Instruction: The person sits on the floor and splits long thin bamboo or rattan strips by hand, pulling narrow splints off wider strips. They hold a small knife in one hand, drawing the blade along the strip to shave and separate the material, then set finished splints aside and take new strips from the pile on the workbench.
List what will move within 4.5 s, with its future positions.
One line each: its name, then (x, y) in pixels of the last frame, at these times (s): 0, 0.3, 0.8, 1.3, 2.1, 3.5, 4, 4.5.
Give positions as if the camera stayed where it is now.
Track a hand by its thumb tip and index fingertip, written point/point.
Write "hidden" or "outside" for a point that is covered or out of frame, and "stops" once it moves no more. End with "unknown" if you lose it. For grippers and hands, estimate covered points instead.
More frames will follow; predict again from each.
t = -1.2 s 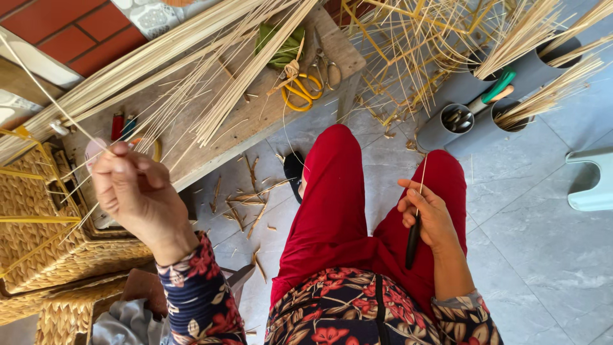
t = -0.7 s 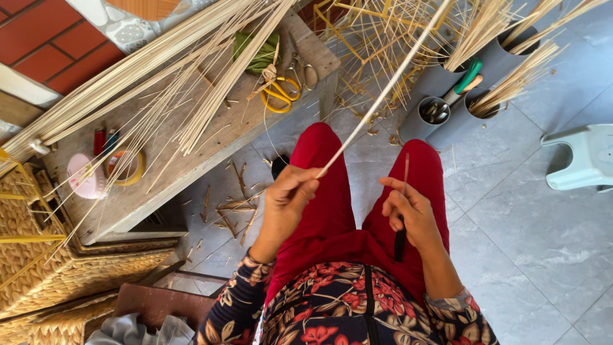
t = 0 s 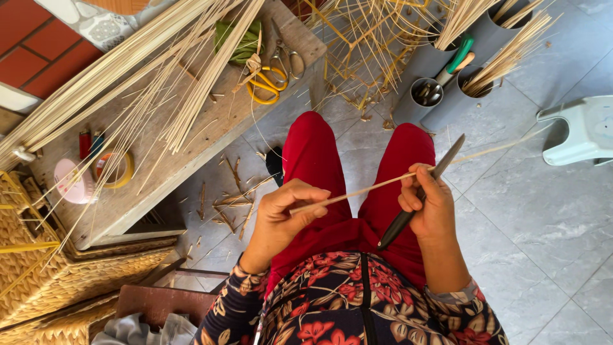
black-handled knife: (421, 192) (408, 198) (396, 204) (392, 212) (390, 210) (394, 204) stops
long thin bamboo strip: (407, 175) (400, 176) (409, 158) (422, 152) (428, 147) (434, 144) (433, 145) (430, 132)
left hand: (324, 209)/(326, 197) (338, 201)/(335, 195) (351, 166)/(342, 157) (375, 173)/(376, 157) (374, 172)/(375, 151) (377, 178)/(381, 162) stops
right hand: (425, 170)/(416, 171) (411, 171)/(395, 179) (398, 207)/(380, 169) (394, 203)/(381, 156) (390, 199)/(383, 155) (398, 192)/(388, 162) (401, 189)/(391, 172) (391, 185)/(388, 165)

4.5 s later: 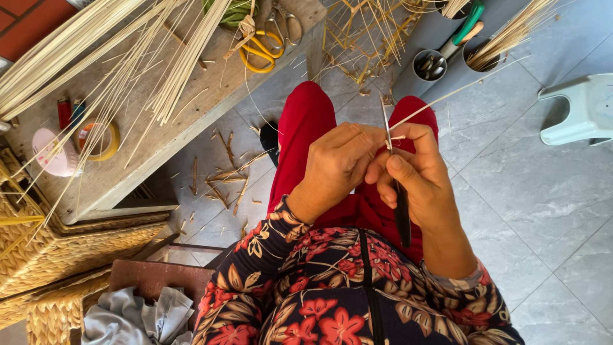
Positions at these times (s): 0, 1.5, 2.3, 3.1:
black-handled knife: (395, 172) (433, 155) (394, 165) (448, 157)
long thin bamboo strip: (441, 100) (422, 138) (418, 138) (416, 150)
left hand: (379, 145)/(387, 135) (244, 162)/(238, 145) (323, 192)/(335, 181) (294, 202)/(302, 177)
right hand: (395, 157)/(392, 136) (421, 147)/(439, 132) (383, 167)/(392, 145) (436, 148)/(445, 138)

